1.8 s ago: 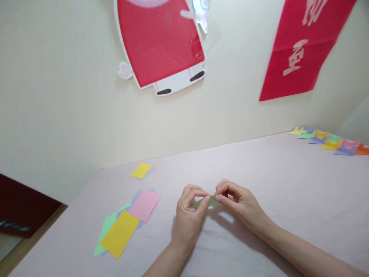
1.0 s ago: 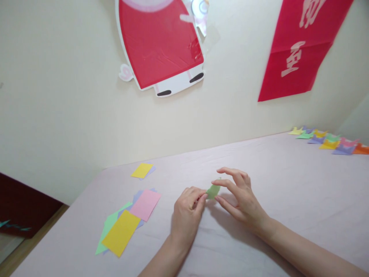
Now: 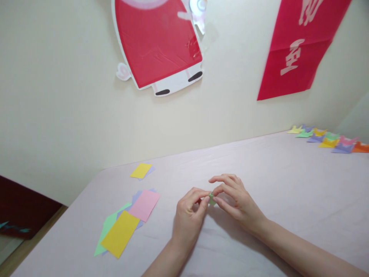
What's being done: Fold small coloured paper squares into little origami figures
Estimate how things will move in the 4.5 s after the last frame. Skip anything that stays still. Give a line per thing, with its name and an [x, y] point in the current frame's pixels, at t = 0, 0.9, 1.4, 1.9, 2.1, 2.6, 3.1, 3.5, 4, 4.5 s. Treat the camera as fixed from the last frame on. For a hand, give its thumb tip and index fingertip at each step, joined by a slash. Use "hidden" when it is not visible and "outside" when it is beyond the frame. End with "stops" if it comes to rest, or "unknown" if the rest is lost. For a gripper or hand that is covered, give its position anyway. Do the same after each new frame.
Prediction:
light green folded origami paper: [212, 199] [209, 196] [212, 200] [217, 206] [218, 205] [220, 204] [218, 203] [218, 208] stops
left hand: [209, 197]/[215, 198] [214, 199]/[214, 204] [218, 201]/[216, 207] [214, 199]/[217, 214] [204, 196]/[210, 210] [220, 231]/[224, 214] [221, 243]/[220, 215] [220, 245]/[219, 223] [219, 241]/[220, 221] [220, 240]/[222, 220]
right hand: [216, 196]/[214, 198] [213, 192]/[216, 198] [212, 193]/[217, 201] [212, 194]/[216, 201] [213, 193]/[217, 201] [220, 192]/[217, 196] [223, 205]/[222, 210] [219, 206]/[224, 210] [220, 205]/[222, 207] [220, 204]/[221, 206]

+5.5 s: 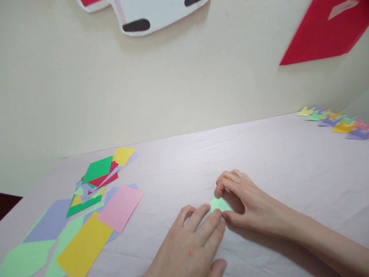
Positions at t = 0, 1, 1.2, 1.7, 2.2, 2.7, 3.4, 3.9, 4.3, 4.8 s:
light green folded origami paper: [219, 207] [219, 209] [220, 208] [215, 207] [212, 210] [213, 214] [212, 211] stops
left hand: [225, 262]/[224, 224] [222, 267]/[217, 234] [223, 269]/[218, 235] [223, 260]/[216, 220] [205, 223]/[216, 214] [211, 228]/[216, 214] [212, 221]/[216, 219] [208, 217]/[214, 221] [204, 218]/[211, 227] [205, 214]/[209, 223]
right hand: [228, 210]/[222, 202] [229, 204]/[218, 196] [228, 213]/[217, 199] [225, 213]/[212, 199] [226, 208]/[211, 201] [226, 206]/[212, 201] [225, 215]/[219, 218] [219, 213]/[217, 221] [222, 216]/[219, 224] [217, 210]/[219, 216]

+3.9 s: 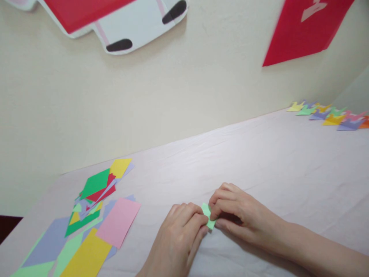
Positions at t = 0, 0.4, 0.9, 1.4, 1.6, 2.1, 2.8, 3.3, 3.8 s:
left hand: [205, 224]/[212, 228] [201, 226]/[209, 235] [202, 221]/[207, 231] [202, 220]/[205, 226] [202, 219]/[205, 226] [201, 221]/[205, 227] [199, 225]/[206, 219] [199, 225]/[206, 220] [197, 229]/[205, 220]
right hand: [216, 220]/[215, 227] [219, 222]/[217, 230] [214, 216]/[217, 222] [216, 211]/[217, 218] [216, 211]/[216, 218] [217, 211]/[217, 218] [217, 216]/[212, 215] [222, 211]/[211, 214] [219, 213]/[211, 214]

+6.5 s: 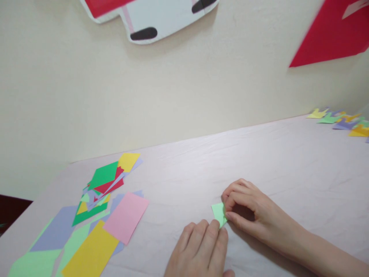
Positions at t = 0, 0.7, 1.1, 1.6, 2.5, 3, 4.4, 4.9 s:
light green folded origami paper: [220, 214] [219, 213] [219, 214] [219, 212] [219, 213] [220, 212] [223, 222] [227, 226]
left hand: [229, 267]/[223, 232] [230, 263]/[226, 227] [230, 265]/[228, 227] [240, 264]/[226, 224] [242, 262]/[226, 224] [244, 261]/[225, 223] [229, 264]/[227, 223] [222, 251]/[229, 226]
right hand: [229, 209]/[232, 219] [230, 207]/[230, 216] [228, 207]/[230, 216] [227, 207]/[231, 216] [227, 208]/[229, 215] [229, 208]/[227, 211] [231, 211]/[222, 202] [244, 233]/[220, 202]

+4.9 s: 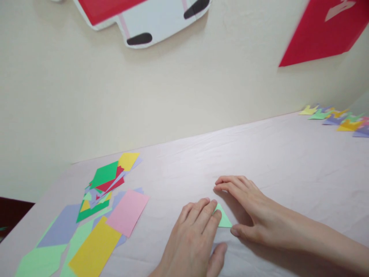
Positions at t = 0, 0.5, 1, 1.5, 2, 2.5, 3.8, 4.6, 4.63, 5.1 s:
light green folded origami paper: [222, 217] [220, 211] [223, 207] [219, 207] [220, 208] [221, 207] [220, 207] [218, 208] stops
left hand: [218, 240]/[224, 217] [217, 230]/[220, 217] [218, 213]/[221, 220] [211, 210]/[216, 214] [211, 208]/[216, 213] [210, 209]/[218, 211] [210, 210]/[217, 211] [211, 211]/[217, 207] [212, 211]/[217, 208] [206, 220]/[217, 209]
right hand: [238, 223]/[216, 196] [226, 219]/[220, 216] [228, 209]/[225, 211] [227, 203]/[229, 208] [226, 202]/[227, 207] [226, 207]/[225, 206] [229, 205]/[227, 207] [228, 205]/[222, 206] [227, 206]/[222, 206] [234, 203]/[222, 205]

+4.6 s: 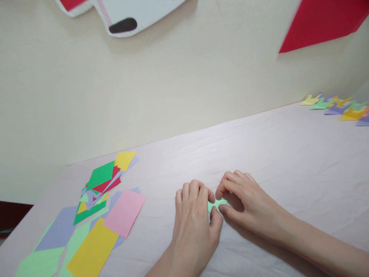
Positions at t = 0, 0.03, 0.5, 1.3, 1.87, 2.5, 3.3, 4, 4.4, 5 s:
light green folded origami paper: [216, 205] [216, 205] [214, 207] [223, 213] [221, 209] [227, 218] [217, 207] [219, 205] [221, 205] [218, 204]
left hand: [209, 208]/[215, 205] [210, 208]/[216, 205] [204, 218]/[215, 206] [222, 213]/[223, 220] [216, 204]/[218, 202] [219, 209]/[220, 216] [207, 205]/[215, 205] [213, 205]/[217, 207] [212, 199]/[218, 203] [217, 195]/[214, 200]
right hand: [226, 202]/[220, 203] [226, 202]/[220, 203] [232, 199]/[220, 202] [222, 219]/[226, 210] [218, 204]/[226, 211] [217, 202]/[226, 208] [227, 204]/[222, 211] [230, 200]/[226, 209] [227, 193]/[224, 201] [221, 194]/[223, 199]

